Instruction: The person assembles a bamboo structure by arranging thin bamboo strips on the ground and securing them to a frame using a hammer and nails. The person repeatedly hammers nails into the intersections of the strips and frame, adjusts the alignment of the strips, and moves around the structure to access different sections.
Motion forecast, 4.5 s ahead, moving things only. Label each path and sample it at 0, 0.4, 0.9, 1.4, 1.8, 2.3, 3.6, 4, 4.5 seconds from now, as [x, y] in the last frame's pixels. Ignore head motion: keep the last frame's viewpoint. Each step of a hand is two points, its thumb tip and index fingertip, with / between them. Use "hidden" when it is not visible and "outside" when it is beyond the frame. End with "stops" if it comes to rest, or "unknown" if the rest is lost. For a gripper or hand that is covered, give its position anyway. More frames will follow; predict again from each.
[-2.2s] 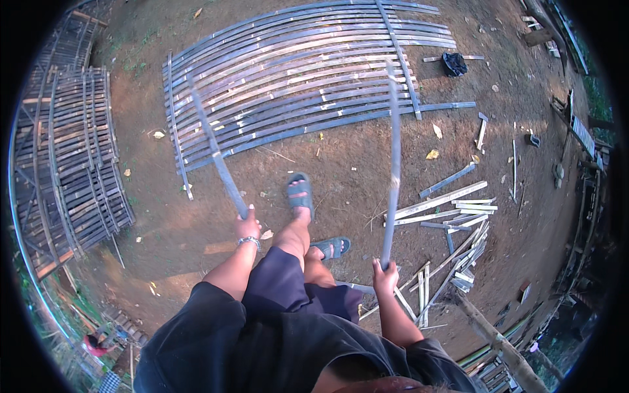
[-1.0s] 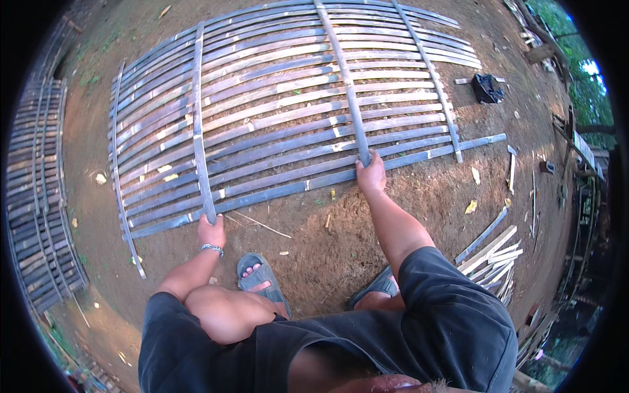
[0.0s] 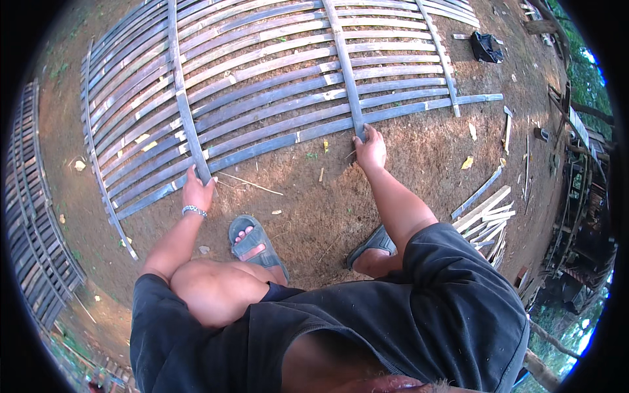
slightly curved bamboo strip: [342, 51] [346, 40] [341, 28] [340, 24] [339, 27] [338, 24] [337, 19] [334, 15] [335, 13]
left hand: [216, 180]/[194, 167] [214, 176]/[193, 164] [215, 176]/[194, 161] [216, 177]/[190, 160] [213, 178]/[190, 155] [216, 178]/[197, 152] stops
right hand: [356, 140]/[367, 128] [363, 137]/[373, 123] [364, 137]/[374, 123] [363, 137]/[375, 124] [358, 133]/[372, 115] [349, 125]/[363, 109] stops

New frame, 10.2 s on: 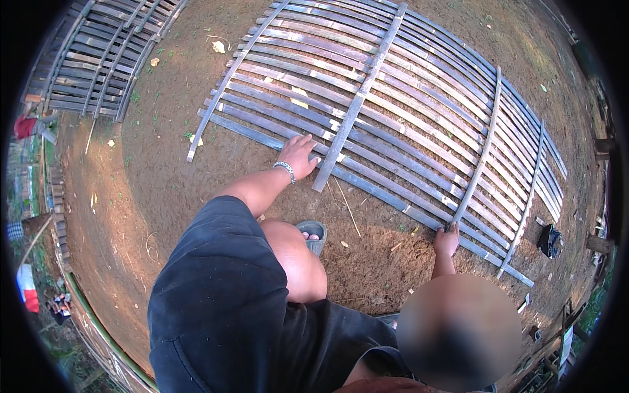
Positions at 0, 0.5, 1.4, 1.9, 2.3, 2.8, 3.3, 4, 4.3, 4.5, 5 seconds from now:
slightly curved bamboo strip: [488, 142] [489, 142] [486, 152] [485, 159] [478, 155] [479, 153] [480, 153] [484, 162] stops
left hand: [316, 159]/[311, 142] [303, 147]/[295, 134] [297, 149]/[289, 136] [298, 150]/[291, 137] stops
right hand: [440, 228]/[454, 224] [443, 230]/[454, 224] [442, 232]/[452, 223] [441, 230]/[451, 228] [434, 228]/[442, 226] [433, 228]/[441, 225] [436, 229]/[443, 224] [436, 237]/[448, 230] stops

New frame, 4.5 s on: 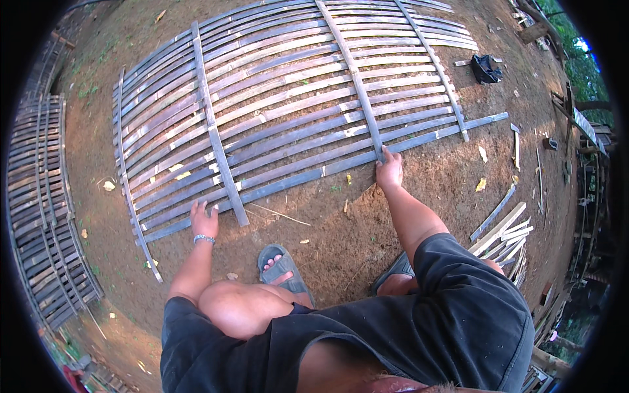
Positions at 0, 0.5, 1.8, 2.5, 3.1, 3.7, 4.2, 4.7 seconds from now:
long flat bamboo strip: [209, 116] [209, 116] [209, 116] [209, 116] [209, 116] [216, 126] [282, 73] [344, 49]
slightly curved bamboo strip: [355, 73] [353, 72] [345, 57] [352, 51] [328, 65] [328, 65] [328, 65] [337, 54]
slatted bamboo panel: [279, 91] [279, 91] [279, 91] [267, 95] [268, 101] [257, 101] [245, 110] [253, 103]
left hand: [215, 208]/[205, 203] [216, 208]/[205, 203] [174, 224]/[165, 228] [160, 254]/[152, 260] [161, 267]/[155, 271] [160, 268]/[154, 270] [157, 271]/[151, 271] [148, 273]/[145, 277]
right hand: [378, 163]/[383, 148] [378, 163]/[384, 148] [383, 157]/[391, 139] [392, 148]/[401, 133] [303, 169]/[301, 145] [239, 200]/[235, 177] [343, 151]/[352, 143] [379, 141]/[390, 135]

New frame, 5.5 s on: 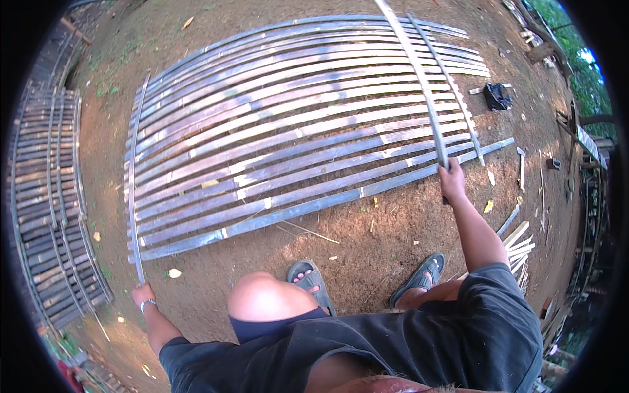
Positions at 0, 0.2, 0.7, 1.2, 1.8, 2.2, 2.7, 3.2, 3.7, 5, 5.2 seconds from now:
long flat bamboo strip: [420, 74] [492, 94] [508, 204] [487, 203] [361, 129] [231, 234] [284, 237] [309, 191] [257, 190] [272, 196] [272, 196]
slightly curved bamboo strip: [422, 79] [495, 94] [517, 221] [456, 279] [456, 279] [456, 279] [456, 279] [456, 279] [456, 279] [472, 241] [474, 242]
slatted bamboo panel: [300, 113] [312, 107] [301, 112] [274, 112] [255, 111] [249, 102] [246, 98] [255, 104] [246, 109] [299, 103] [314, 106]
left hand: [145, 284]/[142, 286] [143, 285]/[138, 287] [131, 276]/[129, 280] [139, 277]/[140, 280] [102, 271]/[103, 277] [77, 263]/[77, 271] [67, 261]/[68, 273] [79, 274]/[81, 283] [81, 275]/[83, 282] [94, 269]/[96, 277] [92, 262]/[92, 274]
right hand: [442, 167]/[446, 164] [492, 195]/[496, 194] [471, 269]/[477, 270] [451, 251]/[457, 257] [424, 265]/[428, 262] [409, 293]/[413, 286] [410, 290]/[415, 282] [339, 214]/[349, 205] [277, 207]/[289, 196] [424, 257]/[439, 252] [424, 253]/[438, 254]

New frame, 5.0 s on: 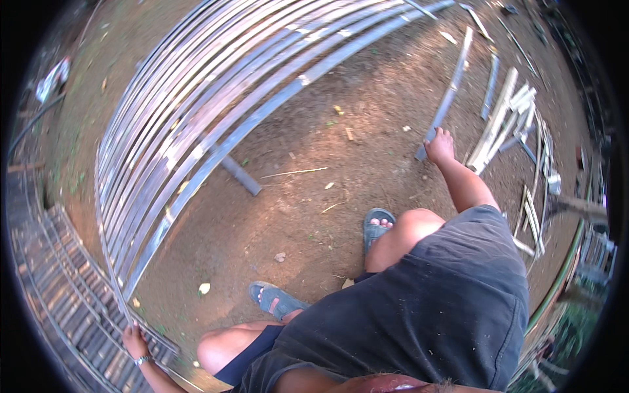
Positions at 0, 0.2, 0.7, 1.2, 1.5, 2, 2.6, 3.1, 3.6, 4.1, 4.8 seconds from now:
slightly curved bamboo strip: [451, 90] [457, 94] [473, 89] [442, 96] [452, 120] [375, 92] [328, 53] [312, 38] [313, 46] stops
slatted bamboo panel: [211, 74] [224, 70] [226, 63] [210, 61] [202, 61] [199, 60] [198, 69] [204, 67] [212, 72] [222, 87] [229, 95]
left hand: [133, 321]/[138, 328] [129, 316]/[134, 327] [127, 313]/[133, 321] [112, 329]/[119, 340] [99, 330]/[106, 343] [96, 335]/[103, 348] [93, 343]/[98, 355] [99, 345]/[104, 355] [105, 331]/[111, 340] [145, 309]/[149, 314] [186, 255]/[171, 256]
right hand: [424, 143]/[437, 130] [422, 140]/[438, 135] [450, 143]/[447, 148] [438, 223]/[443, 226] [430, 230]/[435, 232] [413, 168]/[421, 164] [355, 79]/[363, 73] [330, 61]/[338, 54] [348, 76]/[349, 63] [385, 122]/[384, 108] [385, 163]/[382, 145]

